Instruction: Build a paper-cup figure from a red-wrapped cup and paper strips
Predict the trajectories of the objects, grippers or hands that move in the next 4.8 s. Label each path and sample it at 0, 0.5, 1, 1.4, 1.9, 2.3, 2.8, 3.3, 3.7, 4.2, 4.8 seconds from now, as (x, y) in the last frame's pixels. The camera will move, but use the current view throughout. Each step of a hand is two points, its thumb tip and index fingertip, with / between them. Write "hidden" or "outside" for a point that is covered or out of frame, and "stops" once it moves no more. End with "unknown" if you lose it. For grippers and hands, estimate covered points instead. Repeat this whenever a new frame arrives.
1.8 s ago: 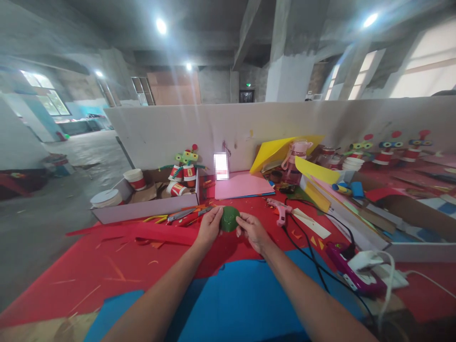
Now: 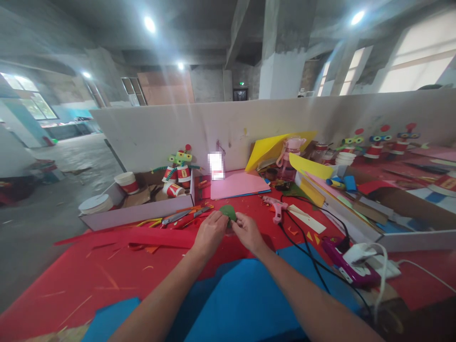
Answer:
left hand: (227, 220)/(228, 228) (223, 220)/(227, 224) (226, 219)/(229, 224) (224, 218)/(227, 223) (227, 219)/(227, 226) (226, 218)/(226, 219) (222, 212)/(223, 215) (228, 217)/(231, 219) (229, 220)/(229, 228) (225, 218)/(226, 224) (226, 217)/(230, 219)
right hand: (227, 222)/(229, 224) (227, 221)/(229, 224) (227, 223)/(230, 224) (227, 221)/(227, 222) (229, 220)/(231, 225) (229, 219)/(230, 223) (233, 213)/(235, 217) (229, 223)/(230, 222) (228, 225)/(229, 223) (230, 218)/(230, 224) (229, 218)/(228, 225)

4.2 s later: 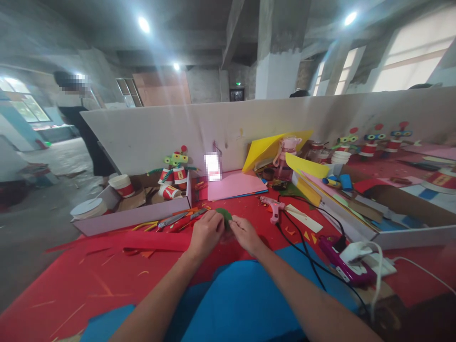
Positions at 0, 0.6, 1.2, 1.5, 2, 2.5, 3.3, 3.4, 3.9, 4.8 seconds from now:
green disc with cardboard backing: (223, 218) (223, 215) (224, 214) (227, 218) (233, 209) (229, 215) (225, 216) (225, 216) (227, 215) (230, 213)
left hand: (221, 220)/(223, 227) (223, 219)/(227, 221) (211, 208)/(211, 209) (219, 212)/(215, 219) (219, 214)/(216, 220) (225, 222)/(229, 226) (220, 224)/(222, 227) (221, 223)/(222, 226) (224, 218)/(220, 221) (228, 221)/(227, 220)

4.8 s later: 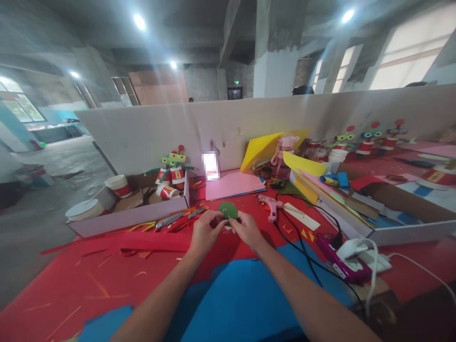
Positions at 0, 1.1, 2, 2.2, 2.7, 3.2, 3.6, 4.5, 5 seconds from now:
left hand: (225, 220)/(224, 219) (222, 220)/(226, 220) (220, 220)/(223, 224) (222, 220)/(224, 218) (219, 219)/(221, 225) (217, 217)/(219, 221) (216, 215)/(217, 217) (219, 218)/(223, 220) (216, 220)/(219, 225)
right hand: (227, 219)/(226, 220) (225, 225)/(221, 225) (225, 227)/(222, 229) (225, 226)/(222, 228) (224, 229)/(222, 233) (224, 218)/(224, 231) (223, 220)/(221, 218) (222, 220)/(221, 227) (221, 222)/(220, 231)

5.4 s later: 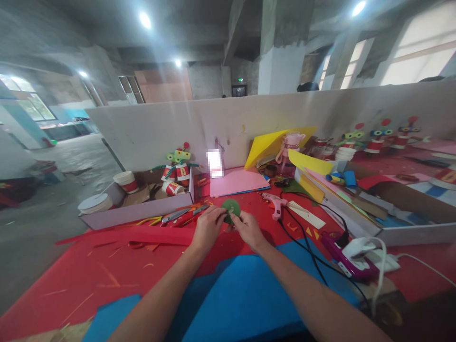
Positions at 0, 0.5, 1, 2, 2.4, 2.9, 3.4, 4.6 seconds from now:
left hand: (224, 213)/(228, 214) (221, 215)/(224, 220) (223, 210)/(224, 211) (224, 212)/(222, 217) (222, 212)/(224, 215) (224, 215)/(227, 221) (223, 216)/(225, 221) (221, 218)/(220, 219)

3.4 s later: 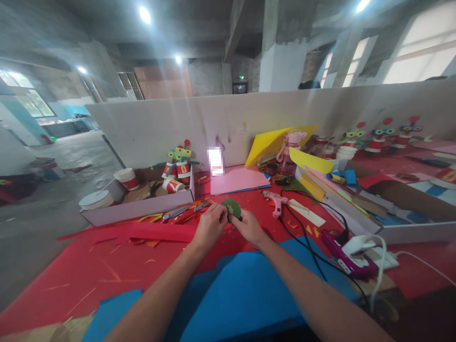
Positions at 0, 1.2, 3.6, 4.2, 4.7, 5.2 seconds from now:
green disc with cardboard backing: (231, 210) (230, 213) hidden (237, 208) (238, 211) (242, 214)
left hand: (224, 213)/(226, 218) (222, 215)/(221, 216) (240, 221)/(240, 211) (239, 211)/(234, 212) (238, 212)/(235, 213) (241, 213)/(239, 213)

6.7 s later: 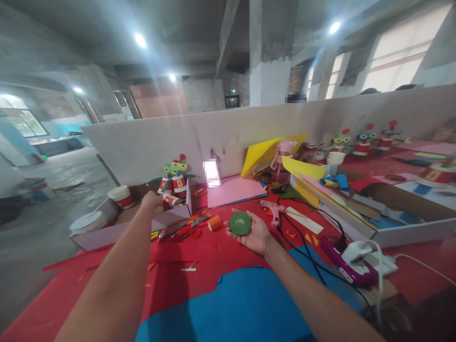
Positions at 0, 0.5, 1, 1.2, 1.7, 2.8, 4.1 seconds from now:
red-wrapped paper cup with yellow strips: (170, 199) (192, 209) (230, 225) (225, 222) (208, 212) (253, 213) (253, 213)
right hand: (245, 211)/(233, 210) (249, 205)/(240, 212) (238, 216)/(234, 210) (237, 218)/(233, 210) (245, 212)/(240, 214) (245, 208)/(256, 197) (246, 208)/(254, 197)

